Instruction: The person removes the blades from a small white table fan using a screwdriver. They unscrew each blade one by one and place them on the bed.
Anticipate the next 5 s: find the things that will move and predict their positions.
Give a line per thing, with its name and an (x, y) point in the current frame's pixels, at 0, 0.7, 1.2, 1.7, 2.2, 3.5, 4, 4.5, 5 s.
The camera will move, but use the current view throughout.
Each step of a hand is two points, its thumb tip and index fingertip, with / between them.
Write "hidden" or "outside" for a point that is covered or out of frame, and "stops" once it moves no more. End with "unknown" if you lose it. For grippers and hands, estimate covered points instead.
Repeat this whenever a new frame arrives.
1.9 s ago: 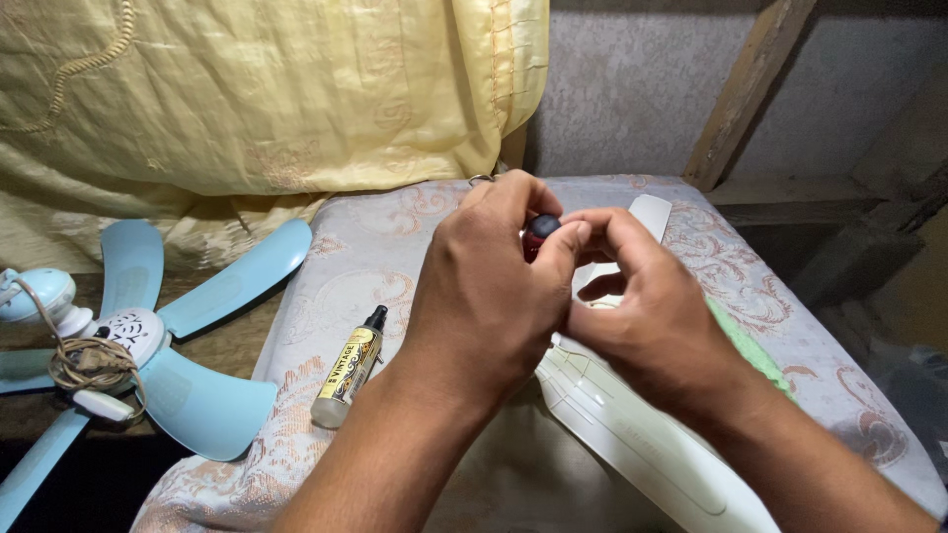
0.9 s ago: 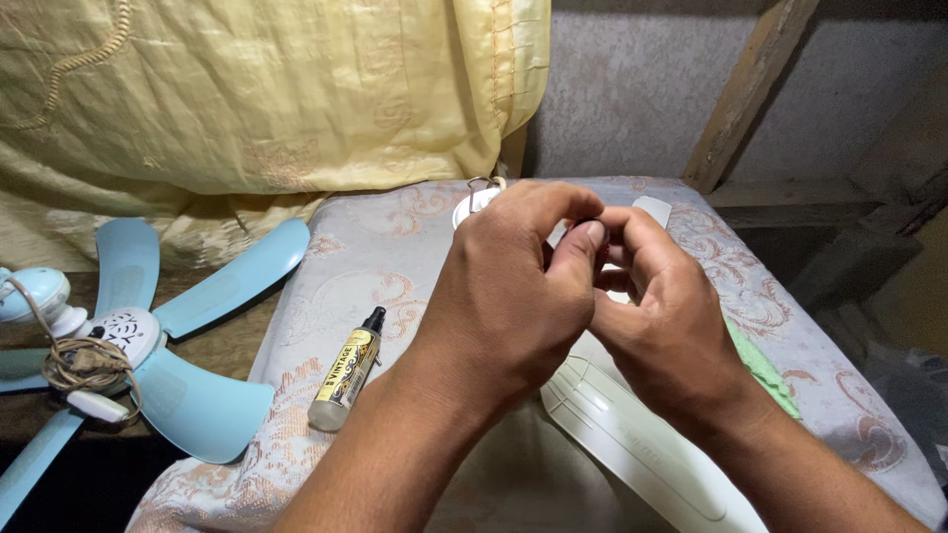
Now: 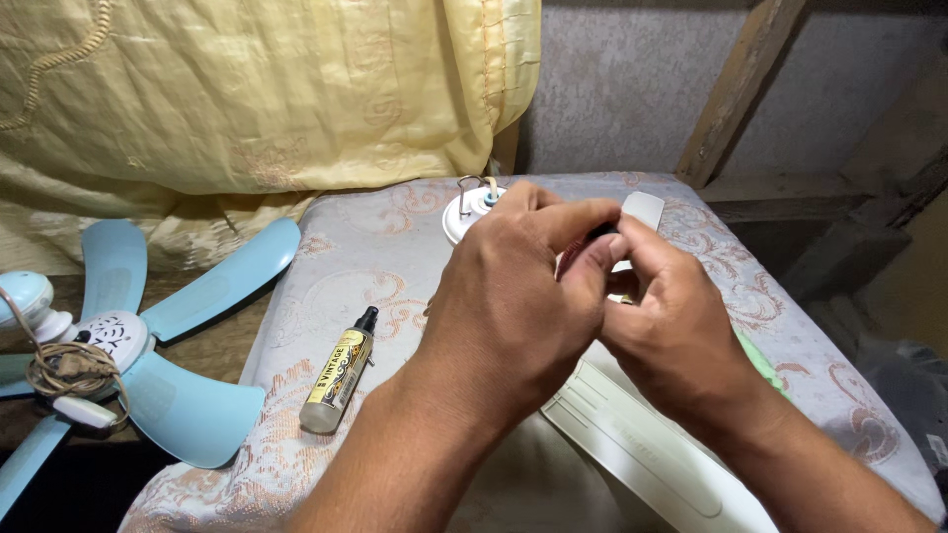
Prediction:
red and black screwdriver: (581, 249) (574, 245) (574, 241) (578, 241) (569, 233) (575, 244) (568, 227) (573, 221) (585, 221)
left hand: (607, 242)/(617, 218) (606, 242)/(568, 234) (604, 242)/(573, 243) (604, 242)/(581, 235) (594, 238)/(578, 224) (611, 238)/(565, 229) (582, 230)/(575, 206) (587, 223)/(580, 203) (602, 223)/(602, 178)
right hand: (560, 280)/(557, 254) (563, 293)/(577, 229) (561, 289)/(574, 210) (569, 292)/(573, 208) (566, 276)/(572, 223) (570, 275)/(574, 238) (626, 283)/(608, 268) (598, 338)/(590, 332) (559, 383)/(568, 366)

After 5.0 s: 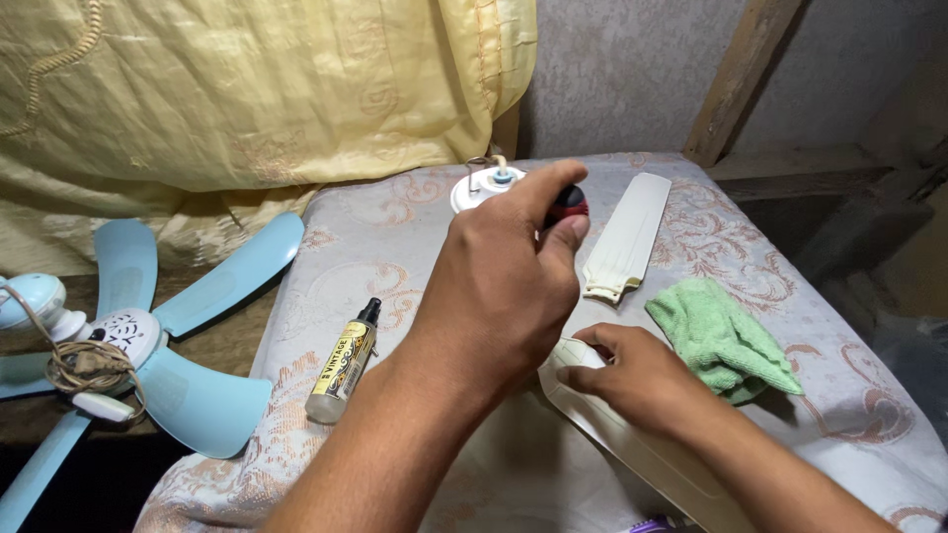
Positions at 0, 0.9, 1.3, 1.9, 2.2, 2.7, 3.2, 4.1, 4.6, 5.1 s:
red and black screwdriver: (567, 209) (578, 218) (560, 227) (563, 203) (573, 215) (587, 204) (580, 202) (590, 200) (593, 202) (600, 204)
left hand: (583, 210)/(584, 164) (606, 218)/(585, 222) (626, 238)/(543, 228) (567, 197)/(575, 181) (610, 210)/(563, 214) (595, 208)/(566, 202) (605, 195)/(598, 196) (621, 193)/(596, 164) (628, 203)/(594, 192) (638, 213)/(598, 193)
right hand: (556, 372)/(567, 355) (556, 382)/(570, 356) (541, 330)/(574, 291) (574, 247)/(571, 219) (568, 266)/(577, 239) (587, 237)/(583, 205) (589, 236)/(590, 185) (608, 226)/(614, 175) (597, 241)/(600, 199) (598, 243)/(597, 203)

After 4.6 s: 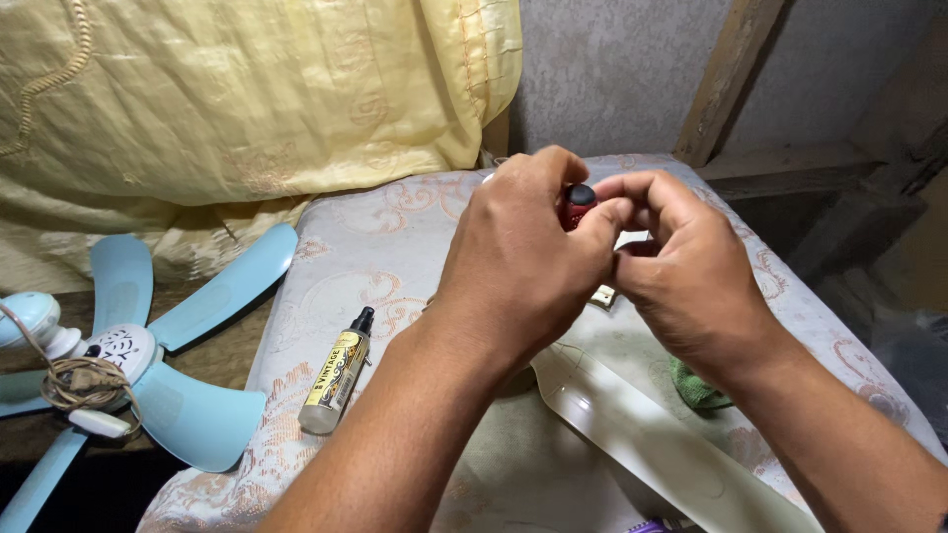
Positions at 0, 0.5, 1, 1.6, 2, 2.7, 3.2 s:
red and black screwdriver: (576, 207) (583, 209) (585, 217) (443, 227) (306, 258) (405, 291) (413, 280)
left hand: (609, 208)/(578, 197) (619, 218)/(581, 199) (627, 236)/(577, 223) (450, 156)/(438, 180) (256, 237)/(255, 253) (401, 305)/(386, 294) (390, 309)/(388, 291)
right hand: (582, 246)/(585, 204) (583, 247)/(582, 208) (585, 253)/(579, 199) (562, 314)/(572, 288) (560, 329)/(568, 343) (556, 334)/(553, 353) (558, 327)/(550, 344)

